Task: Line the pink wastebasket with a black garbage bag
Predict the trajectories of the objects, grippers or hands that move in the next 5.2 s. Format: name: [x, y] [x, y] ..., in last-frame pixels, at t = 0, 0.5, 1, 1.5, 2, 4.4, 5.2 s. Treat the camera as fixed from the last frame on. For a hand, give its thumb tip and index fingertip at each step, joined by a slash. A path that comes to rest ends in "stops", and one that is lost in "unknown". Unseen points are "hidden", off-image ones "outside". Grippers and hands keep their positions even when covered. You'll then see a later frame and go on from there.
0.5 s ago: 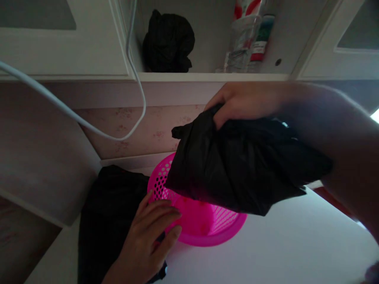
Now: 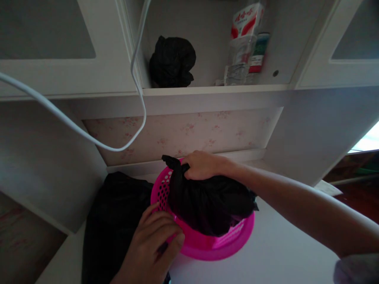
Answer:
black garbage bag with items inside: [210, 201] [214, 206] [211, 209] [208, 203] [206, 200] [203, 206] [201, 242]
left hand: [178, 232]/[183, 241] [185, 191]/[186, 186] [178, 190]/[181, 192] [169, 189]/[168, 193] [161, 189]/[179, 179] [160, 217]/[179, 204] outside
right hand: [189, 175]/[183, 175] [191, 185]/[185, 183] [202, 194]/[195, 185] [223, 177]/[215, 170] [221, 169]/[219, 172] unknown

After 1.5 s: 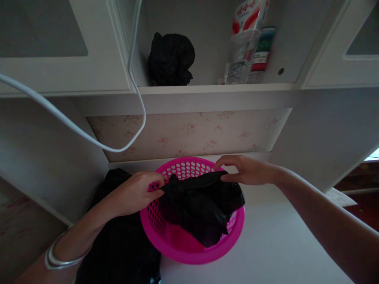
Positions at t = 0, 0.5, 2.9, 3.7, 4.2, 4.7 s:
black garbage bag with items inside: [201, 205] [199, 203] [194, 208] [190, 245] [183, 236] [183, 227]
left hand: [162, 189]/[161, 193] [154, 188]/[173, 179] [149, 217]/[170, 205] outside outside [141, 228]/[139, 207]
right hand: [218, 180]/[212, 172] [218, 171]/[215, 174] unknown

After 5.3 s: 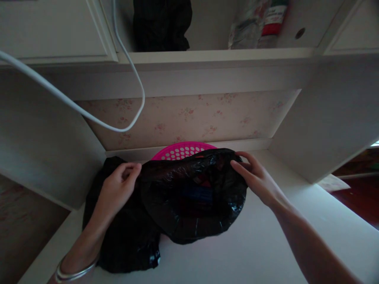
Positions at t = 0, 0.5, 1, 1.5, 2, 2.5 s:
black garbage bag with items inside: [192, 196] [195, 194] [197, 194] [197, 193] [201, 191] [200, 202]
left hand: [141, 165]/[140, 169] [163, 163]/[169, 157] [154, 157]/[160, 152] [154, 157]/[157, 151] [152, 159]/[154, 150] [148, 173]/[157, 170]
right hand: [230, 161]/[231, 152] [221, 153]/[219, 149] [228, 163]/[232, 161] [234, 173]/[235, 165] [239, 152]/[240, 147] [229, 152]/[224, 151]

